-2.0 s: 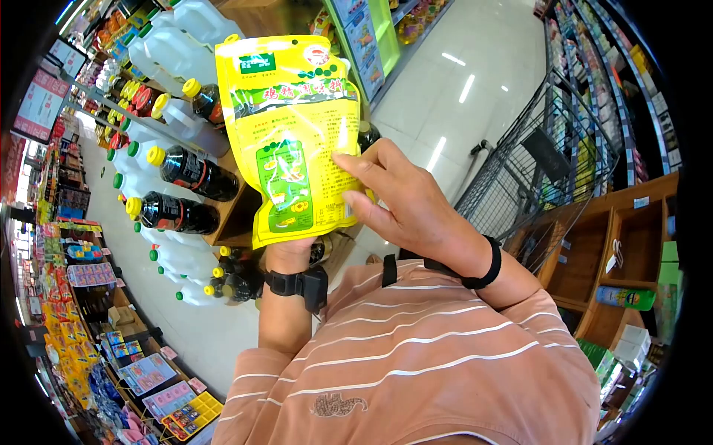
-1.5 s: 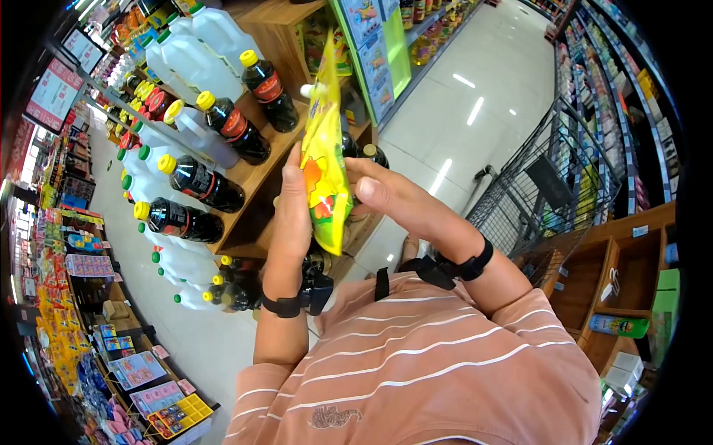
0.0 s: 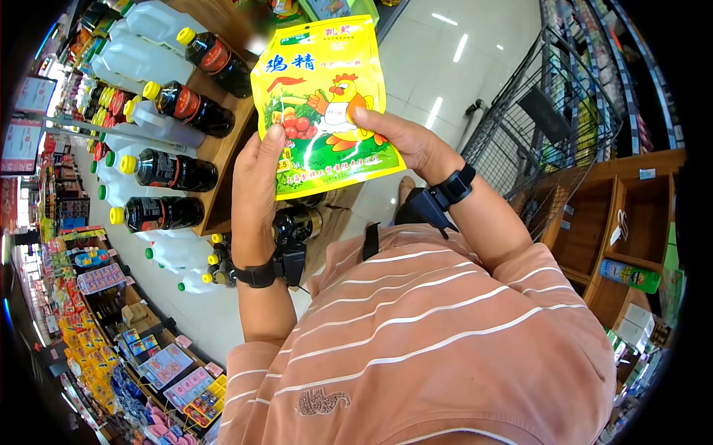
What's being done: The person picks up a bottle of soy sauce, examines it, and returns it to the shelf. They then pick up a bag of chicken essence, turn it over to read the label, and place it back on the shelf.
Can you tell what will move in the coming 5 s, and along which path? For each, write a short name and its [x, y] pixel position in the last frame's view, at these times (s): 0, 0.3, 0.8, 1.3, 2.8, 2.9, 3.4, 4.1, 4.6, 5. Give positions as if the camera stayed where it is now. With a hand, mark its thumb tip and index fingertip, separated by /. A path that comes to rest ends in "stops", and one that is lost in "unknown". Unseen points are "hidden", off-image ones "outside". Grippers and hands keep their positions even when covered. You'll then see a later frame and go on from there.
yellow chicken essence bag: [325, 107] [326, 113] [328, 101] [325, 101] [331, 113] [334, 113] [341, 108] [339, 110] [330, 113] [323, 101]
right hand: [353, 110]/[320, 116] [355, 120]/[325, 115] [348, 136]/[324, 117] [344, 143]/[322, 118] [366, 135]/[332, 118] [369, 137]/[334, 118] [365, 132]/[335, 116] [357, 133]/[333, 115] [346, 135]/[324, 117] [329, 141]/[318, 123]

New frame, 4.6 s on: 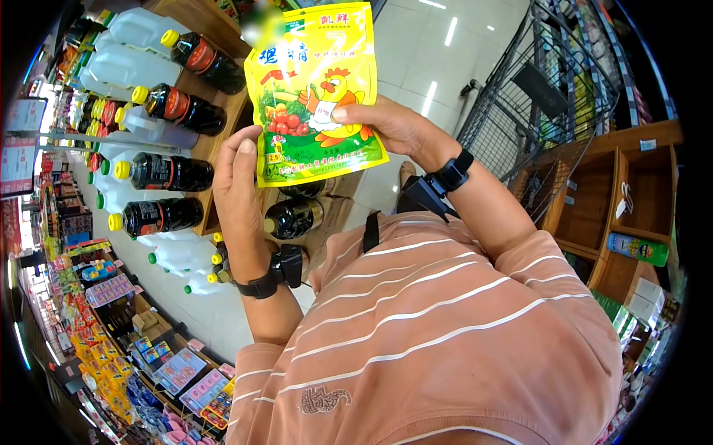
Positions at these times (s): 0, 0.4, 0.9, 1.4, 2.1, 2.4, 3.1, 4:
yellow chicken essence bag: [316, 96] [307, 83] [250, 98] [240, 109] [241, 109] [237, 110] [230, 117] [248, 18]
left hand: [246, 141]/[257, 128] [284, 134]/[265, 113] [236, 147]/[269, 114] [234, 157]/[267, 122] [232, 156]/[267, 120] [229, 159]/[264, 122] [223, 165]/[254, 130] [236, 65]/[250, 53]
right hand: [334, 115]/[312, 101] [317, 123]/[305, 107] [305, 170]/[289, 118] [323, 152]/[299, 134] [324, 141]/[302, 126] [320, 150]/[295, 128] [309, 163]/[282, 139] [288, 54]/[277, 44]

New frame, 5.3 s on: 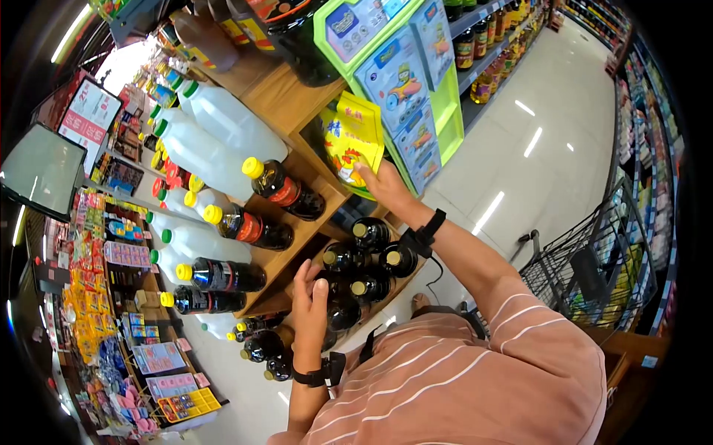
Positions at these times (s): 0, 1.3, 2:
yellow chicken essence bag: [352, 140] [320, 170] [261, 258]
left hand: [323, 281]/[308, 262] [315, 316]/[303, 298] [303, 376]/[305, 357]
right hand: [357, 166]/[355, 158] [365, 167]/[366, 164] [467, 293]/[468, 288]

